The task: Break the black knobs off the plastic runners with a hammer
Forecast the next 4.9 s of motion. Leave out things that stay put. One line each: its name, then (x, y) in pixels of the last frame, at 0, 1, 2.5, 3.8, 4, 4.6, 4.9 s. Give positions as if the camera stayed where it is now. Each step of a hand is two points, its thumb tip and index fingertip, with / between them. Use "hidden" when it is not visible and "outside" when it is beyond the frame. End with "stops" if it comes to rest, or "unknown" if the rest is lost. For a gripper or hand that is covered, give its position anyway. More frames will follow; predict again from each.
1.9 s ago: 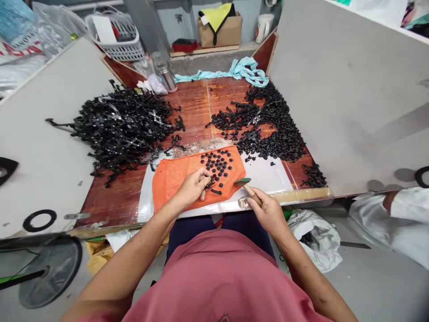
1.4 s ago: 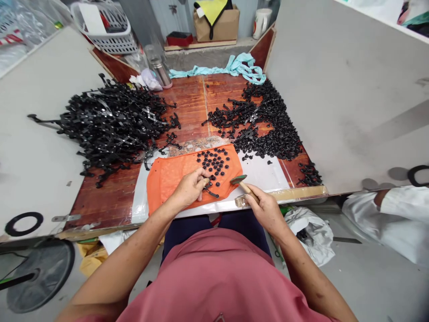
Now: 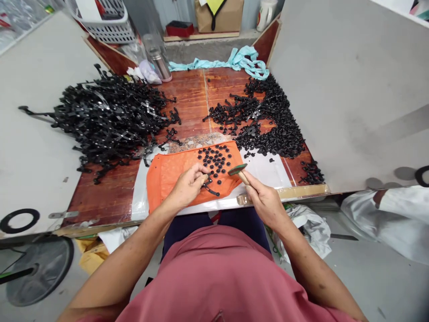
green-headed hammer with wooden handle: (245, 181) (245, 182) (264, 192) (241, 196) (241, 196) (241, 194) (239, 178)
black plastic runner with knobbed arms: (206, 185) (215, 192) (198, 186) (199, 180) (202, 178) (207, 182) (208, 183)
left hand: (208, 176)/(207, 175) (215, 185)/(214, 184) (198, 181)/(199, 177) (200, 176)/(200, 179) (203, 173)/(204, 182) (209, 176)/(204, 188) (209, 178)/(206, 188)
right hand: (248, 186)/(241, 169) (248, 192)/(240, 172) (249, 212)/(246, 206) (252, 213)/(247, 208) (252, 213)/(248, 207) (252, 211)/(247, 206) (255, 201)/(248, 179)

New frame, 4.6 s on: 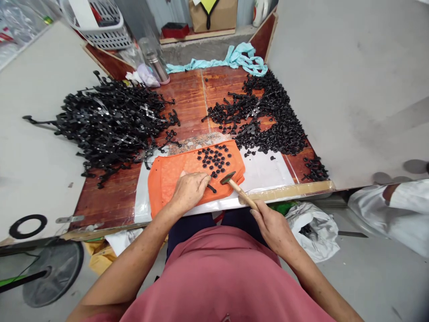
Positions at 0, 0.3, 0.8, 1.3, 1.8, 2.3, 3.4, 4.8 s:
green-headed hammer with wooden handle: (243, 194) (239, 178) (254, 177) (235, 183) (229, 176) (240, 180) (237, 178) (245, 173)
black plastic runner with knobbed arms: (207, 183) (208, 184) (208, 183) (198, 182) (199, 185) (209, 183) stops
left hand: (209, 177)/(205, 189) (209, 178)/(207, 189) (208, 178)/(205, 189) (198, 177)/(194, 189) (198, 179)/(195, 191) (208, 177)/(205, 187) stops
right hand: (255, 211)/(249, 206) (256, 201)/(248, 179) (264, 197)/(259, 174) (251, 200)/(244, 182) (244, 193)/(236, 176) (254, 198)/(248, 180) (256, 197)/(247, 177) (258, 193)/(251, 173)

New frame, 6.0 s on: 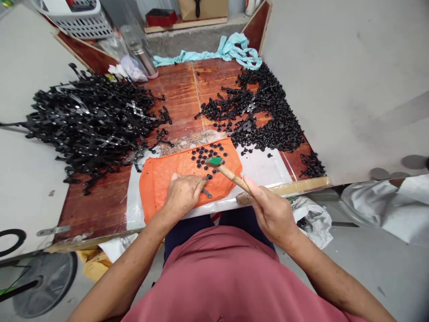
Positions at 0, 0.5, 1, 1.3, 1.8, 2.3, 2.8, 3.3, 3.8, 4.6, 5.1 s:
green-headed hammer with wooden handle: (234, 178) (253, 175) (255, 184) (253, 180) (251, 182) (237, 172) (236, 174) (246, 173) (246, 178) (245, 177) (223, 166)
black plastic runner with knobbed arms: (203, 187) (201, 189) (190, 187) (203, 180) (207, 181) (208, 181) (207, 182) (198, 179) (183, 167) stops
left hand: (204, 181)/(199, 192) (201, 181)/(197, 193) (199, 178)/(198, 191) (205, 173)/(199, 186) (208, 174)/(204, 184) (208, 175)/(204, 184) (208, 175)/(206, 184) (196, 178)/(197, 165) (187, 169)/(187, 174) (191, 167)/(190, 171) (192, 166)/(191, 170)
right hand: (248, 200)/(239, 180) (264, 195)/(258, 176) (261, 202)/(255, 194) (260, 198)/(254, 193) (259, 198)/(254, 196) (253, 192)/(245, 173) (252, 193)/(244, 174) (259, 190)/(253, 173) (257, 194)/(251, 180) (256, 192)/(250, 177) (238, 179)/(229, 161)

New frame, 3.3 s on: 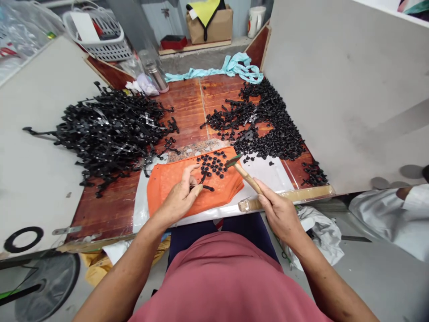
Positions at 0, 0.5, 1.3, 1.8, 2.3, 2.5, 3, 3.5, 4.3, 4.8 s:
green-headed hammer with wooden handle: (249, 179) (249, 184) (247, 183) (226, 172) (220, 174) (219, 179) (244, 179) (257, 182) (261, 182) (285, 182)
black plastic runner with knobbed arms: (202, 184) (188, 172) (191, 172) (191, 171) (192, 171) (192, 172) (178, 185) hidden hidden hidden
black plastic runner with knobbed arms: hidden hidden hidden hidden hidden hidden hidden hidden (255, 126) (245, 145)
left hand: (200, 183)/(202, 170) (192, 174)/(192, 179) (196, 173)/(195, 176) (196, 171)/(195, 175) (196, 173)/(195, 176) (195, 173)/(195, 176) (188, 176)/(188, 179) unknown
right hand: (261, 197)/(255, 179) (259, 201)/(253, 186) (259, 198)/(252, 183) (240, 185)/(232, 167) (236, 189)/(227, 172) (234, 192)/(226, 176) (257, 196)/(249, 181) (268, 196)/(260, 184) (271, 194)/(260, 186) (277, 191)/(270, 184)

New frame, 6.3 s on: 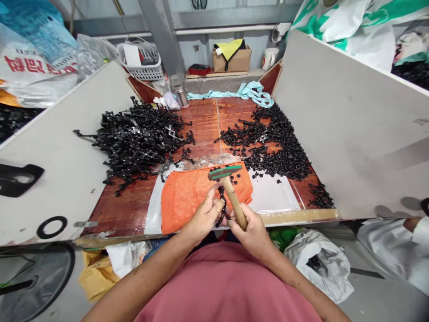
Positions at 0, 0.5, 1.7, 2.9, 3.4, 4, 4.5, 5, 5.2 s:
green-headed hammer with wooden handle: (234, 199) (247, 195) (229, 179) (226, 173) (235, 175) (243, 181) stops
black plastic runner with knobbed arms: (223, 207) (200, 182) (204, 181) (204, 181) (200, 180) (203, 173) stops
left hand: (226, 200)/(223, 186) (206, 173)/(201, 176) (209, 177)/(207, 174) (206, 177)/(205, 175) (205, 175)/(201, 173) (209, 168)/(205, 167) stops
right hand: (231, 222)/(232, 220) (249, 210)/(247, 213) (242, 194)/(234, 177) (238, 190)/(230, 174) (246, 190)/(240, 174) (254, 197)/(249, 182) stops

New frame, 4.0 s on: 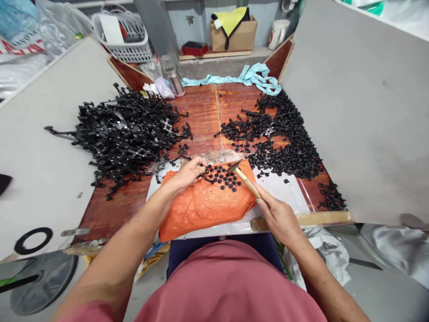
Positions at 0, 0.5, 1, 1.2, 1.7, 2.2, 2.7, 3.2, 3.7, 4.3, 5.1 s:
green-headed hammer with wooden handle: (247, 182) (246, 183) (245, 182) (244, 183) (242, 181) (228, 174) (241, 165) (226, 180) (249, 180) (262, 187) (226, 178)
black plastic runner with knobbed arms: (202, 174) (204, 173) (202, 175) (203, 174) (205, 176) (205, 175) (201, 171) (211, 206) (198, 183) (203, 181) (202, 185)
left hand: (209, 169)/(205, 166) (210, 169)/(206, 168) (210, 169)/(206, 167) (210, 168)/(205, 167) (210, 171)/(207, 169) (208, 171)/(207, 168) (208, 167)/(205, 165) (207, 205)/(214, 198) (200, 179)/(201, 189) (203, 177)/(200, 187) (205, 178)/(203, 187)
right hand: (260, 200)/(254, 184) (258, 199)/(252, 184) (257, 199)/(251, 183) (257, 199)/(251, 184) (255, 196)/(248, 181) (244, 188)/(235, 171) (240, 184)/(236, 176) (222, 205)/(224, 203) (246, 197)/(243, 187) (260, 200)/(259, 188) (243, 194)/(234, 176)

